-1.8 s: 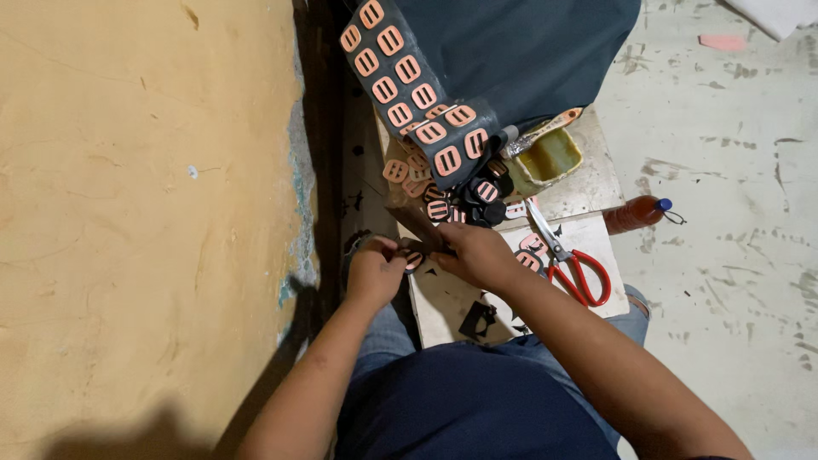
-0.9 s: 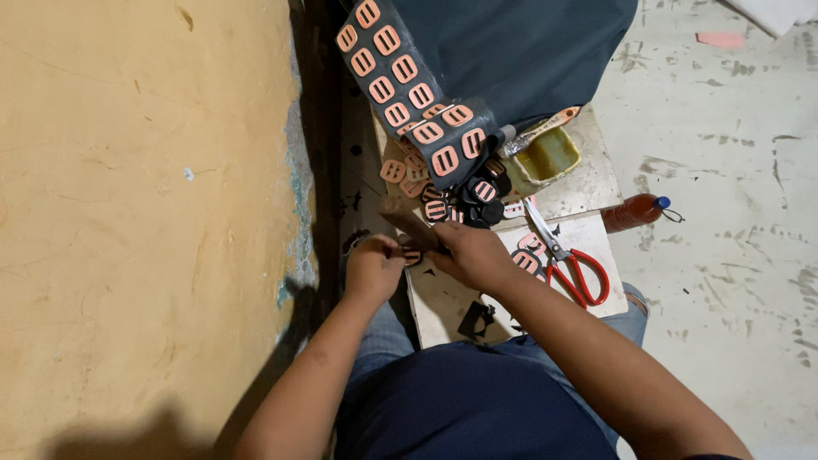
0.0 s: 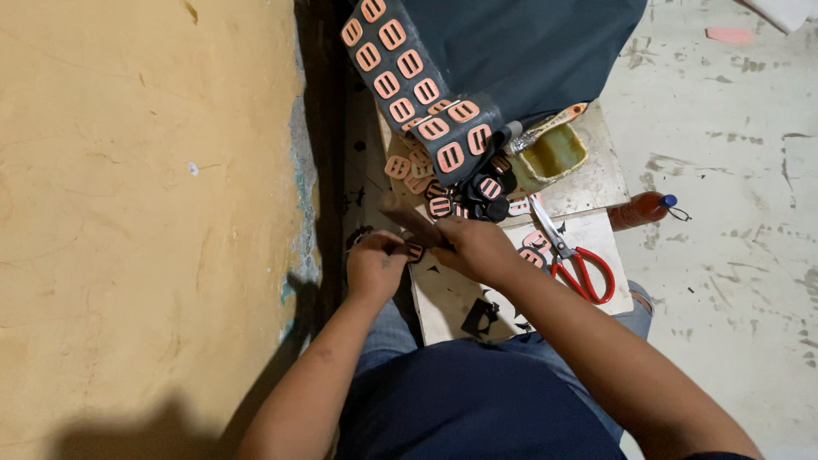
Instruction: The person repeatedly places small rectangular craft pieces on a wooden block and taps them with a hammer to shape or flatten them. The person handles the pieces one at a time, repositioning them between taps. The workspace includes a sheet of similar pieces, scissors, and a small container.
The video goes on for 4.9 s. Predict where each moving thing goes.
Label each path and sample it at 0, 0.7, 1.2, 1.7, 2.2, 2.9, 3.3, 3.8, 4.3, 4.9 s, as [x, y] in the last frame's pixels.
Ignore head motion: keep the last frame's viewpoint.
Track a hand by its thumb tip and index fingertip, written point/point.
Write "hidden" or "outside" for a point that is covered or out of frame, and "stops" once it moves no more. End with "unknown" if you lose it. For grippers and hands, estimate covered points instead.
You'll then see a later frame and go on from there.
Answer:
wooden-handled hammer: [423, 229] [422, 216] [421, 214] [425, 218] [435, 221] [425, 224] [424, 211] [429, 223] [429, 229] [425, 223]

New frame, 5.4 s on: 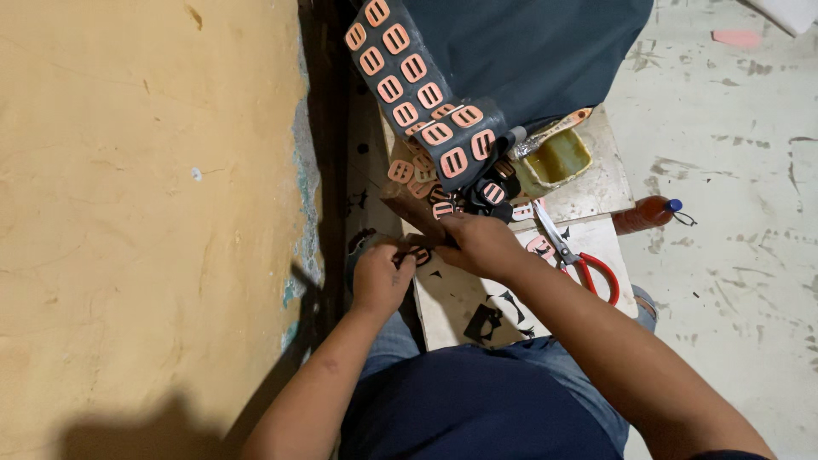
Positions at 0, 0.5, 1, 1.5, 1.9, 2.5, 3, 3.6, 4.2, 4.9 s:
wooden-handled hammer: [426, 225] [418, 227] [525, 272] [492, 303] [456, 262] [445, 265] [446, 253] [455, 249] [446, 254] [437, 262]
pink buckle with black covering: [419, 256] [419, 255] [412, 253] [409, 252] [415, 251] [417, 249] [417, 249] [403, 247] stops
left hand: [412, 256]/[408, 251] [414, 256]/[400, 255] [407, 261]/[403, 247] [406, 251]/[402, 245] [408, 253]/[404, 248] [410, 248]/[403, 244] [414, 250]/[395, 238] [401, 249]/[398, 237] [400, 248]/[391, 232] [402, 253]/[401, 239]
right hand: [440, 254]/[447, 233] [436, 253]/[437, 235] [500, 279]/[502, 256] [497, 263]/[481, 266] [455, 276]/[464, 250] [443, 277]/[459, 268] [443, 266]/[458, 258] [449, 266]/[468, 266] [441, 269]/[459, 263] [433, 272]/[447, 259]

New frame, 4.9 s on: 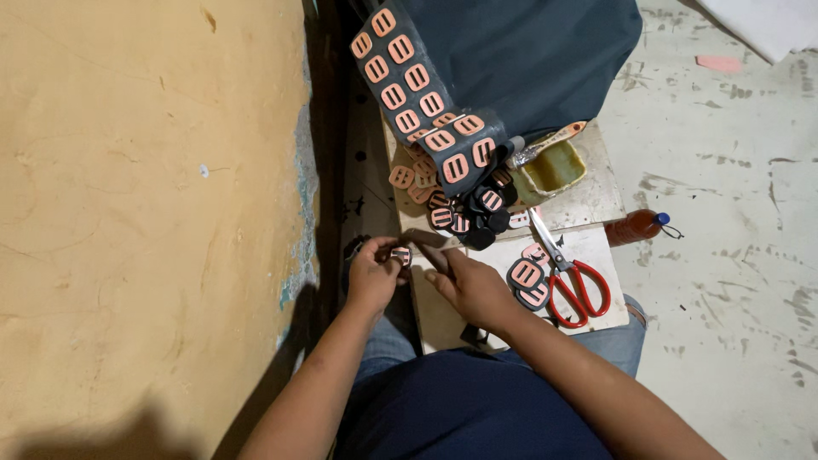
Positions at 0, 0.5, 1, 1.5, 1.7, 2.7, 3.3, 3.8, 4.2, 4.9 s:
wooden-handled hammer: [438, 262] [443, 268] [477, 294] [496, 310] [516, 324] stops
pink buckle with black covering: [400, 257] [403, 260] [411, 256] [476, 265] [481, 282] [500, 299] [497, 236] [471, 202] stops
pink buckle with black covering: [525, 272] [525, 272] [525, 272] [525, 272] [525, 272] [525, 272] [521, 266] [518, 262] [514, 264] [478, 299]
left hand: [399, 258]/[398, 244] [401, 254]/[395, 260] [406, 254]/[398, 257] [458, 261]/[440, 268] [479, 285]/[470, 277] [471, 286]/[482, 281] [470, 295]/[460, 276] [469, 292]/[466, 285] [468, 293]/[462, 280] [468, 298]/[468, 289]
right hand: [430, 277]/[444, 265] [436, 284]/[451, 274] [459, 307]/[462, 302] [460, 326]/[482, 310] [475, 313]/[482, 301] [523, 304]/[501, 293] [509, 250]/[504, 238] [515, 272]/[535, 252] [516, 274]/[532, 254] [487, 302]/[481, 294]

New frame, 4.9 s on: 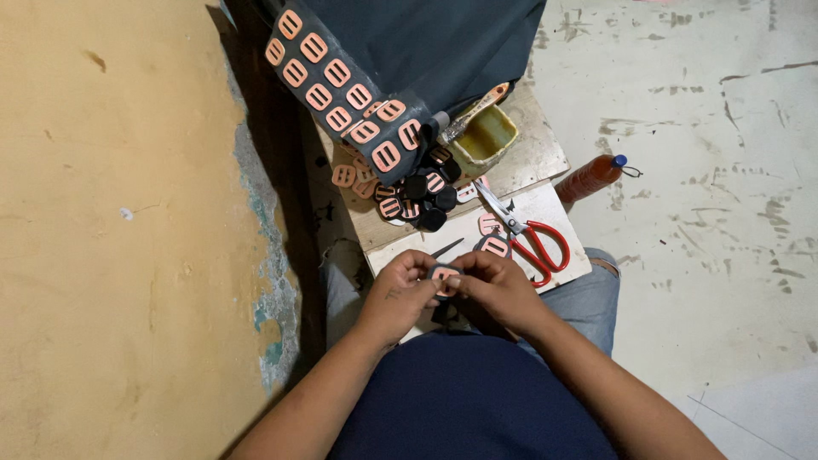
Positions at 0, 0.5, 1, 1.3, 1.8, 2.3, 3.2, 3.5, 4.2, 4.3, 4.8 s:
wooden-handled hammer: [465, 304] [450, 289] [438, 264] [428, 242] [341, 226] [357, 217] [351, 226] [352, 221] [366, 231] [361, 228] [362, 222]
pink buckle with black covering: [445, 280] [374, 258] [377, 258] [379, 253] [380, 255] stops
left hand: [438, 280]/[437, 272] [375, 258]/[374, 248] [372, 257]/[373, 252] [377, 249]/[374, 246] [372, 249]/[367, 248] [367, 254]/[370, 247] [371, 258]/[365, 262] [373, 258]/[370, 253] stops
right hand: [457, 280]/[450, 273] [463, 312]/[465, 278] [473, 267]/[484, 235] [422, 268]/[426, 264] [385, 248]/[391, 230] [396, 251]/[402, 233] [395, 252]/[400, 237] [391, 252]/[396, 235] [400, 257]/[405, 238] stops

